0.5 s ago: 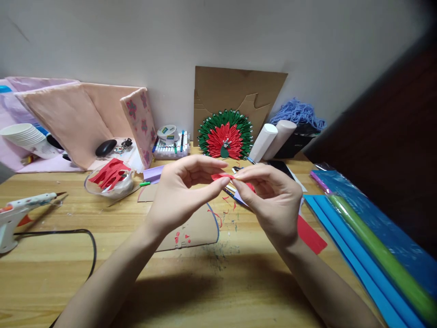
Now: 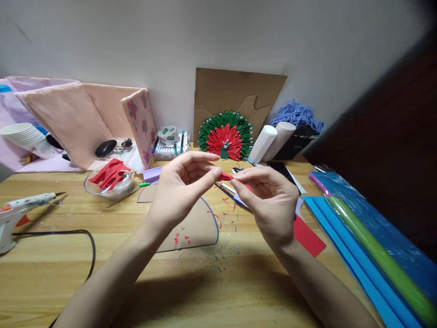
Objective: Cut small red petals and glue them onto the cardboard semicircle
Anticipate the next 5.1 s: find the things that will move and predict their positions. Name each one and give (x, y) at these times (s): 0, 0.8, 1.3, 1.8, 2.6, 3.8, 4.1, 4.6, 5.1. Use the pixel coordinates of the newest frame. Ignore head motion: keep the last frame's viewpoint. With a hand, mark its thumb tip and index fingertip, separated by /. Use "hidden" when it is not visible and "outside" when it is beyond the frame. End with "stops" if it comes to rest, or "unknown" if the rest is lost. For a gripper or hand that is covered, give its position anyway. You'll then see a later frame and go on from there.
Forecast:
small red paper petal: (225, 177) (220, 173) (218, 178) (220, 173) (216, 175) (173, 245) stops
left hand: (227, 172)/(220, 161) (228, 176)/(220, 161) (229, 183)/(222, 164) (228, 178)/(224, 166) (226, 178)/(222, 168) (173, 238)/(173, 240) (172, 239)/(173, 240) (171, 239)/(172, 241) (173, 239)/(172, 247)
right hand: (233, 183)/(237, 179) (227, 185)/(232, 179) (225, 182)/(226, 183) (227, 177)/(224, 180) (224, 179)/(221, 182) (193, 229)/(191, 232) (190, 246)/(181, 249) (189, 253)/(176, 254) (187, 254)/(176, 255)

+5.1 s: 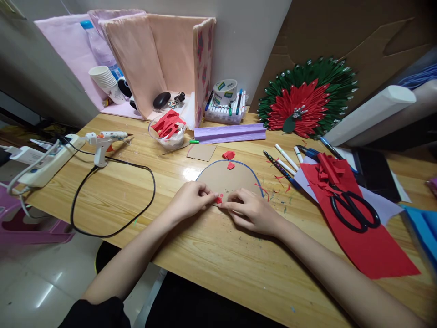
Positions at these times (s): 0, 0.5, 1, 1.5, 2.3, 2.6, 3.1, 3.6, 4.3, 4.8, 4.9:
small red paper petal: (218, 200) (226, 195) (234, 199) (231, 200) (229, 202) (227, 198) (228, 193) (244, 175) (240, 179) stops
left hand: (219, 195)/(214, 201) (224, 189)/(224, 193) (231, 197)/(229, 202) (229, 195)/(227, 204) (230, 198)/(226, 210) (227, 193)/(223, 204) (232, 190)/(224, 202) (246, 172)/(239, 181) (240, 174)/(237, 184) (244, 178)/(238, 183) (244, 178)/(238, 183)
right hand: (230, 212)/(219, 208) (231, 203)/(233, 194) (240, 208)/(237, 206) (239, 202)/(240, 198) (239, 212)/(229, 210) (234, 205)/(232, 200) (233, 200)/(231, 197) (248, 177)/(248, 175) (244, 181)/(245, 181) (245, 181)/(245, 177) (245, 182)/(245, 176)

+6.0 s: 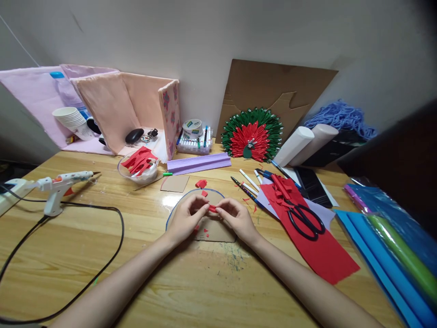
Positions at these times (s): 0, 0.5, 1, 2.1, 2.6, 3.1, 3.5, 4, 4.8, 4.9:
left hand: (209, 206)/(209, 204) (211, 211)/(212, 209) (214, 214)/(212, 208) (211, 210)/(214, 209) (212, 214)/(215, 209) (212, 214)/(214, 212) (209, 213)/(214, 212) (211, 217)/(215, 213) (204, 211)/(207, 209) (179, 185)/(181, 178)
right hand: (217, 209)/(217, 208) (217, 208)/(216, 206) (215, 213)/(216, 209) (217, 211)/(217, 210) (217, 212)/(217, 211) (217, 213)/(216, 211) (217, 213)/(215, 212) (217, 215)/(215, 214) stops

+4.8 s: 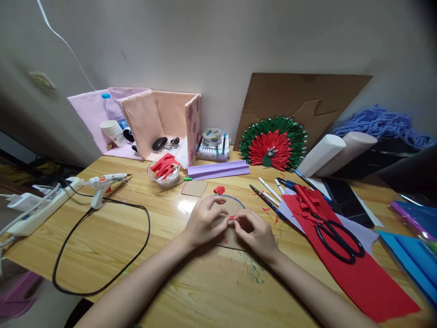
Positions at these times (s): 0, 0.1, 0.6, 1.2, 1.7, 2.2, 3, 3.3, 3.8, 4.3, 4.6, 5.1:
small red paper petal: (232, 218) (227, 217) (224, 222) (224, 222) (224, 222) (224, 222) (224, 222) (224, 222) (224, 222) (226, 221) stops
green paper cutout: hidden hidden hidden hidden (181, 171) (197, 167) (203, 174) (180, 159) (165, 164) stops
left hand: (224, 216)/(226, 214) (200, 190)/(202, 183) (158, 165)/(158, 165) (153, 165)/(155, 163) (176, 156)/(182, 172) (191, 160)/(194, 165) (203, 171)/(200, 175) (177, 157)/(177, 159) (161, 160)/(161, 160) (229, 224)/(227, 219) (230, 221)/(227, 219) (226, 215)/(227, 211)
right hand: (236, 223)/(235, 224) (235, 222)/(233, 222) (177, 174)/(172, 176) (177, 156)/(170, 160) (190, 175)/(186, 179) (200, 164)/(201, 169) (207, 160)/(208, 168) (208, 158)/(204, 162) (213, 168)/(210, 173) (230, 222)/(230, 221) (230, 220)/(232, 222) (232, 218)/(233, 218)

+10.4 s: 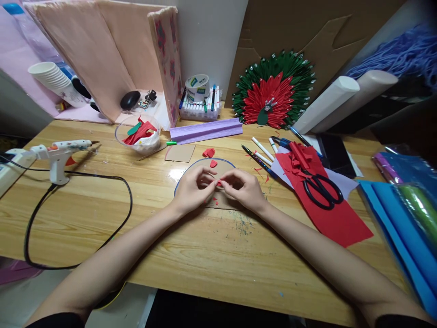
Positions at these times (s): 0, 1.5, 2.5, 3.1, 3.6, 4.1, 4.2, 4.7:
right hand: (222, 185)/(221, 181) (223, 182)/(220, 180) (225, 183)/(226, 181) (224, 184)/(224, 180) (225, 186)/(226, 185) (225, 186)/(228, 188) (226, 185)/(230, 187) (225, 182)/(229, 179)

